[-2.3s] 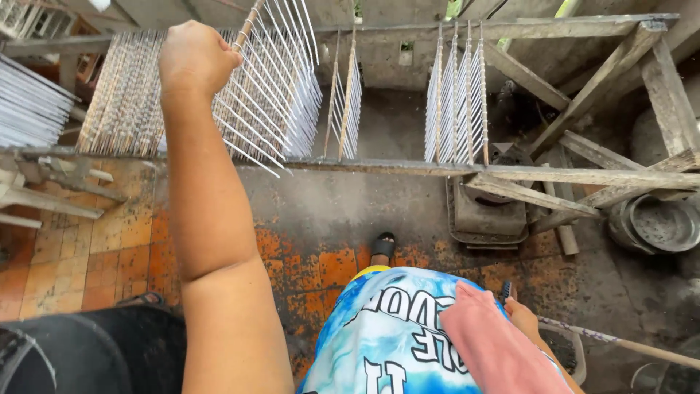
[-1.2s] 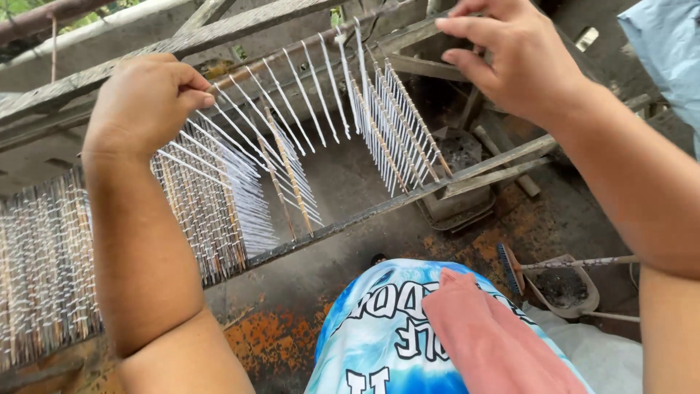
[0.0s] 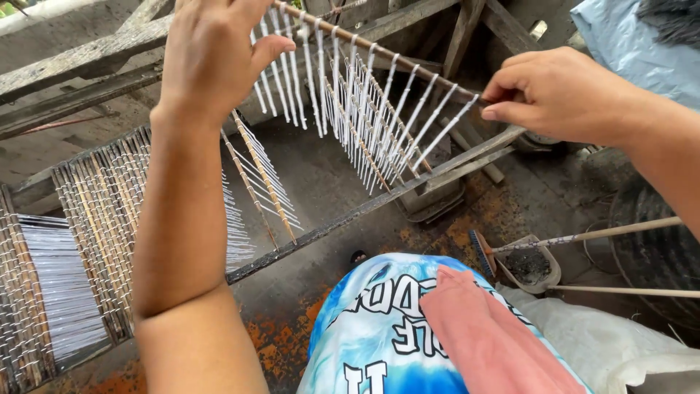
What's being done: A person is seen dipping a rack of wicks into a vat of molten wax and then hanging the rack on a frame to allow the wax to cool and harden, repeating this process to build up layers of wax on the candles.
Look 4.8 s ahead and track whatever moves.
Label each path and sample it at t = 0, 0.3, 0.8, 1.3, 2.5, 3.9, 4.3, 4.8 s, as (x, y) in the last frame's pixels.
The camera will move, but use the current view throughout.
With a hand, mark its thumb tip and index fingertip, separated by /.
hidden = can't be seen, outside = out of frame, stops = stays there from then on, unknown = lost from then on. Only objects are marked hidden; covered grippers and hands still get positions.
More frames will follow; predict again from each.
wooden rod with white wicks: (366, 63) (451, 25) (481, 28) (426, 75) (399, 93) (429, 45) (340, 84) (310, 120)
left hand: (288, 44)/outside (245, 101)/(226, 66) (264, 199)/(256, 181) (275, 230)/(265, 216) (277, 252)/(269, 240) (307, 229)/(304, 218) (293, 240)/(290, 235) (345, 168)/(343, 173)
right hand: (489, 114)/(491, 106) (557, 88)/(564, 84) (538, 82)/(549, 85) (472, 133)/(476, 128) (435, 146)/(439, 142) (503, 67)/(502, 62) (398, 133)/(398, 124) (354, 182)/(358, 178)

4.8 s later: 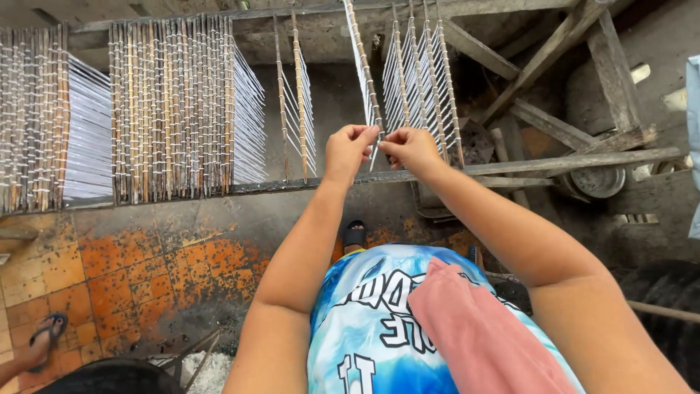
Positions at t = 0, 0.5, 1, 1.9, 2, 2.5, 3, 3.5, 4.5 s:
wooden rod with white wicks: (362, 66) (362, 75) (379, 79) (383, 87) (383, 86) (384, 85) (383, 84) (379, 94) (379, 94)
left hand: (376, 128)/(372, 132) (370, 140)/(366, 141) (382, 138)/(379, 140) (388, 143)/(386, 144) (389, 143)/(386, 144) (389, 143)/(385, 145) (389, 142)/(382, 147) (273, 150)/(271, 151) (237, 181)/(225, 181)
right hand: (379, 145)/(385, 144) (371, 163)/(380, 156) (466, 217)/(469, 210) (479, 220)/(481, 214) (478, 219)/(480, 214) (479, 218)/(479, 213) (480, 216)/(479, 212) (474, 209)/(477, 212) (445, 193)/(448, 193)

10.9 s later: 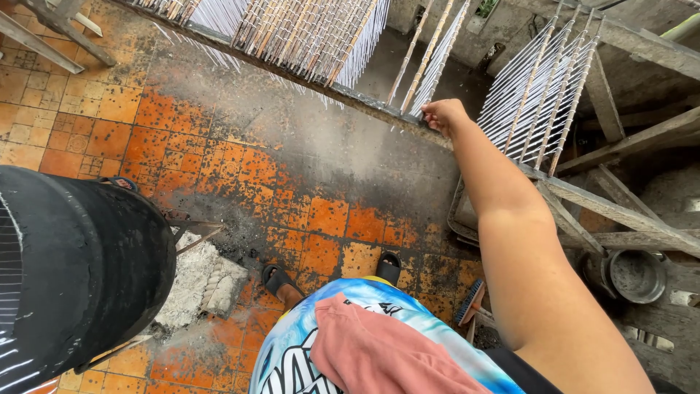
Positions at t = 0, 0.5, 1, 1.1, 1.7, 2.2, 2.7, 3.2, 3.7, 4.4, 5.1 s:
right hand: (422, 106)/(427, 107) (422, 107)/(427, 107) (448, 106)/(457, 105) (404, 123)/(409, 118) outside outside outside outside outside outside outside

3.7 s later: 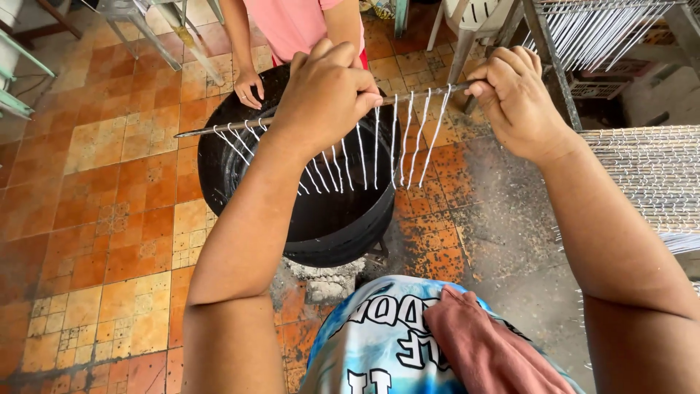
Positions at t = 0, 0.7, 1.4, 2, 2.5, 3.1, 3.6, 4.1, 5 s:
wooden rod with white wicks: (334, 116) (297, 112) (327, 142) (328, 163) (321, 165) (318, 168) (318, 170) (321, 163) (279, 107)
left hand: (383, 105)/(369, 101) (255, 122)/(253, 114) (299, 172)/(297, 169) (313, 191)/(311, 190) (310, 190)/(308, 189) (308, 189)/(307, 189) (311, 191)/(309, 191) (309, 184)/(307, 184) (236, 123)/(238, 125)
right hand: (472, 85)/(475, 90) (419, 78)/(421, 86) (381, 160)/(379, 144) (370, 175)/(360, 173) (374, 179)/(362, 175) (375, 179)/(363, 174) (377, 178)/(364, 173) (374, 177)/(363, 172) (399, 86)/(397, 77)

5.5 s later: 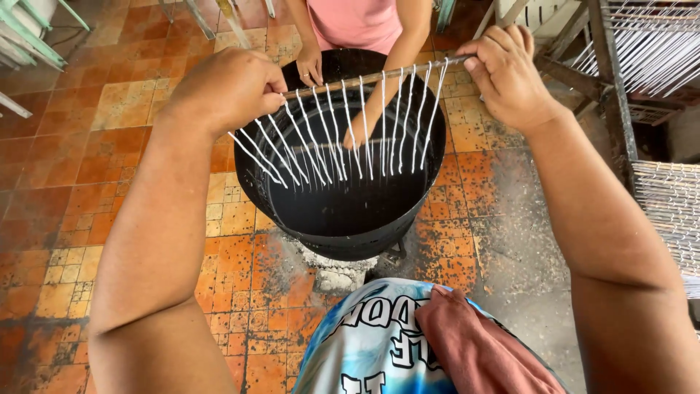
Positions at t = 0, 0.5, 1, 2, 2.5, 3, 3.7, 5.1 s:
wooden rod with white wicks: (334, 90) (326, 89) (324, 82) (324, 79) (318, 83) (323, 102) (340, 154) (351, 167)
left hand: (275, 102)/(278, 106) (428, 50)/(421, 53) (453, 56)/(440, 64) (385, 64)/(376, 58) (394, 69)/(390, 46) (299, 107)/(300, 98) (324, 155)/(326, 153) (345, 169)/(345, 167)
right hand: (472, 58)/(462, 56) (478, 59)/(473, 62) (482, 58)/(475, 64) (475, 50)/(467, 60) (476, 55)/(469, 63) (456, 82)/(453, 90) (390, 185)/(394, 185) (381, 196)/(390, 200)

